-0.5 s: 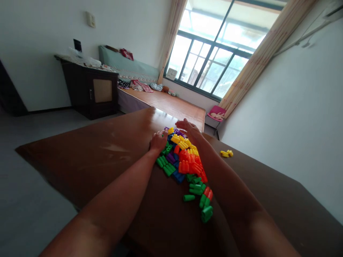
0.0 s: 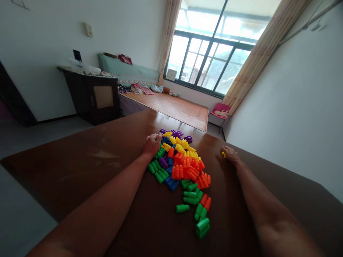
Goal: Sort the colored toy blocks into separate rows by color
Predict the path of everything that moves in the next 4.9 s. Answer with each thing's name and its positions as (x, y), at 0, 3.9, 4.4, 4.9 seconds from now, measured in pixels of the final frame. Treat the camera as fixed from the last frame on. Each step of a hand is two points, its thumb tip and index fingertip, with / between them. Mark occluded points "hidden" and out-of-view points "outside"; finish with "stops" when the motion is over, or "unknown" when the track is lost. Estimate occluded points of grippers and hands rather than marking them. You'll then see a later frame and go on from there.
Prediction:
left hand: (160, 134)/(162, 137) (150, 131)/(153, 133) unknown

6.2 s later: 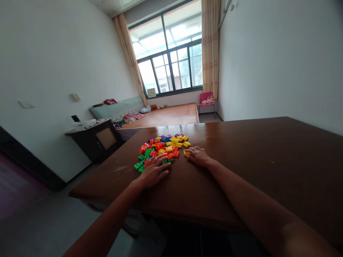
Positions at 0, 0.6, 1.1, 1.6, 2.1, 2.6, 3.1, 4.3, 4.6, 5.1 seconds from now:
yellow toy block: (187, 152) (202, 146) (194, 144) (201, 132) (194, 129) stops
yellow toy block: hidden (187, 144) (187, 144) (187, 144) (187, 144) (196, 134) (214, 132) (207, 131) stops
yellow toy block: hidden hidden hidden hidden hidden hidden (178, 143) (182, 141) (197, 137) (199, 134)
left hand: (166, 170)/(170, 163) (191, 160)/(194, 160) (188, 155)/(190, 157) (188, 154)/(190, 157) (186, 152)/(187, 153) stops
right hand: (187, 156)/(185, 150) (205, 149)/(203, 145) (202, 147)/(204, 143) (211, 135)/(214, 132) (205, 132)/(206, 129) (197, 137)/(198, 132) (220, 131)/(223, 130) (188, 144)/(184, 143) (201, 136)/(199, 135) (206, 134)/(200, 132)

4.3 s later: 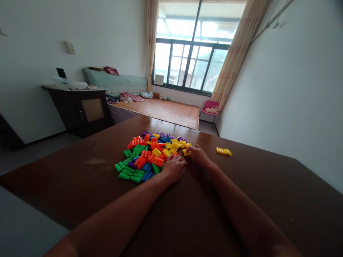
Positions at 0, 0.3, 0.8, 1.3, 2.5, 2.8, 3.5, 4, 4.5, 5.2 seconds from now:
yellow toy block: (186, 151) (204, 151) (207, 147) (211, 147) (214, 148) stops
yellow toy block: hidden hidden hidden (189, 146) (194, 154) (193, 155) (227, 153) (239, 155) (235, 155) (235, 155)
yellow toy block: hidden hidden hidden hidden (187, 165) (187, 165) (186, 162) (186, 161) (190, 157) (195, 151)
left hand: (187, 167)/(188, 167) (187, 167)/(188, 168) (186, 166)/(188, 167) (188, 168)/(188, 169) (186, 164)/(185, 161) (189, 169)/(190, 160) (189, 170)/(187, 163) (186, 168)/(186, 163) (184, 160)/(185, 157) (182, 155)/(182, 152)
right hand: (190, 155)/(187, 153) (207, 150)/(205, 149) (213, 151)/(206, 145) (215, 151)/(208, 147) (194, 158)/(193, 153) (194, 158)/(194, 154) (224, 155)/(224, 151) (240, 158)/(239, 154) (229, 148)/(228, 144) (196, 151)/(196, 152)

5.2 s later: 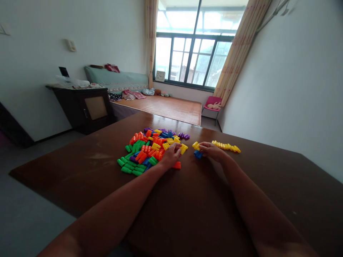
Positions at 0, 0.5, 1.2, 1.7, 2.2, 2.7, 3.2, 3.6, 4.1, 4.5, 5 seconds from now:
yellow toy block: (196, 146) (195, 141) (222, 140) hidden hidden hidden hidden hidden hidden hidden hidden
yellow toy block: hidden hidden hidden hidden (182, 146) (187, 149) (198, 151) (216, 146) stops
yellow toy block: hidden hidden hidden hidden hidden (187, 160) (187, 160) (187, 160) (207, 149) (222, 151) (222, 150)
blue toy block: (198, 154) (187, 153) (188, 154) (188, 152) hidden hidden hidden hidden hidden hidden (178, 159)
left hand: (183, 150)/(183, 147) (187, 154)/(185, 157) (187, 154)/(186, 156) (187, 151)/(187, 152) (189, 156)/(188, 154) (184, 152)/(187, 150) (188, 164)/(187, 158) (186, 163)/(188, 155) (187, 161)/(188, 151) (186, 155)/(192, 153) (168, 145)/(171, 142)
right hand: (196, 146)/(197, 147) (197, 143)/(195, 142) (220, 143)/(221, 140) (210, 140)/(208, 139) (191, 150)/(187, 148) (186, 152)/(184, 149) (200, 155)/(201, 152) (211, 149)/(212, 147) (210, 157)/(206, 150) (223, 154)/(222, 150) (214, 144)/(214, 144)

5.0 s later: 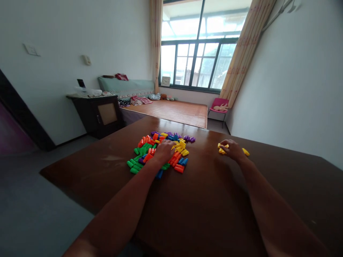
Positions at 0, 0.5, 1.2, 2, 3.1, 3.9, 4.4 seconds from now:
yellow toy block: hidden (181, 147) (236, 155) (230, 153) stops
yellow toy block: (185, 153) (185, 153) (185, 153) (194, 157) (238, 155) (237, 155) hidden
left hand: (174, 147)/(176, 144) (177, 151)/(183, 145) (184, 153)/(189, 149) (180, 153)/(182, 154) stops
right hand: (221, 147)/(221, 146) (192, 149)/(190, 147) (236, 155)/(240, 155) (193, 162)/(192, 156) (237, 152)/(238, 152) (238, 157)/(240, 155) (226, 143)/(226, 139)

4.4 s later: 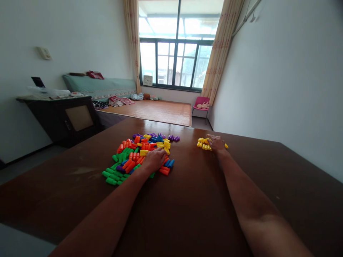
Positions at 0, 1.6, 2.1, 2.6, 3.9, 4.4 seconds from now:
yellow toy block: hidden hidden hidden (167, 152) (229, 151) (217, 149)
left hand: (166, 154)/(166, 157) (166, 154)/(167, 156) (166, 154)/(167, 156) (150, 143)/(155, 137) (169, 151)/(171, 150) (155, 144)/(159, 139)
right hand: (208, 139)/(208, 136) (222, 134)/(222, 138) (221, 147)/(225, 148) (174, 148)/(173, 143) (230, 153)/(230, 150) (215, 145)/(213, 140)

